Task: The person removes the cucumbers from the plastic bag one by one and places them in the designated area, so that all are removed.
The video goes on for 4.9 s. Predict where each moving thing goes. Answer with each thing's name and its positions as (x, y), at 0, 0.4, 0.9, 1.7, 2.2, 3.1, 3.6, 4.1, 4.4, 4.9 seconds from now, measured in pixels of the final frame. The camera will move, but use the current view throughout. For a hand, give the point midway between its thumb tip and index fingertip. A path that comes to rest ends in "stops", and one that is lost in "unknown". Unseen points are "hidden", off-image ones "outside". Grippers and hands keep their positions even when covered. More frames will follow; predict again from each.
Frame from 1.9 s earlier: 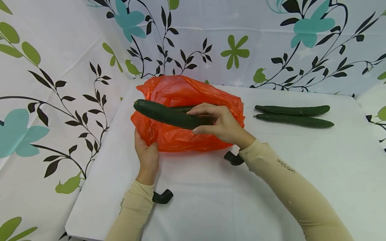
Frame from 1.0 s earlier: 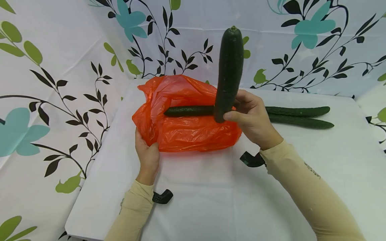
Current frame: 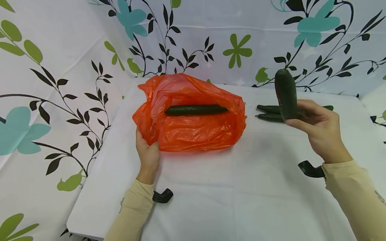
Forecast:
dark green cucumber: (287, 98) (294, 113) (297, 121) (292, 126) stops
right hand: (286, 113) (295, 122) (299, 126) (300, 131) (300, 130) (296, 130) (279, 125) (252, 119) (229, 118) (191, 117)

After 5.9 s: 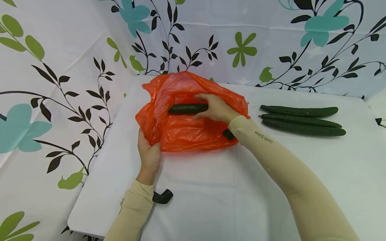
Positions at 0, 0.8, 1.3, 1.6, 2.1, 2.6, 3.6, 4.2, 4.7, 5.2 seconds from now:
dark green cucumber: (198, 108) (199, 108) (199, 109) (199, 110) (196, 114) (194, 117) (182, 128) (198, 107) (273, 96) (294, 113)
orange plastic bag: (190, 119) (191, 119) (191, 119) (191, 119) (191, 123) (191, 128) (186, 112) (188, 117) (192, 117) (192, 118)
right hand: (190, 106) (196, 108) (198, 110) (198, 111) (198, 114) (197, 117) (185, 125) (201, 120) (248, 109) (291, 121)

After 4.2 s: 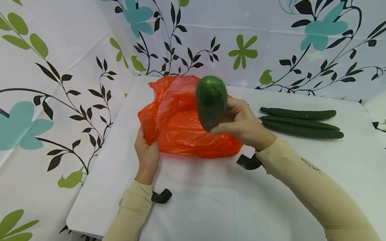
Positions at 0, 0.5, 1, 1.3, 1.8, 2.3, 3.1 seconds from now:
dark green cucumber: (211, 104) (280, 97) (296, 115) (300, 129) (302, 139) stops
right hand: (204, 120) (250, 110) (292, 123) (298, 133) (303, 141) (302, 143) (300, 142)

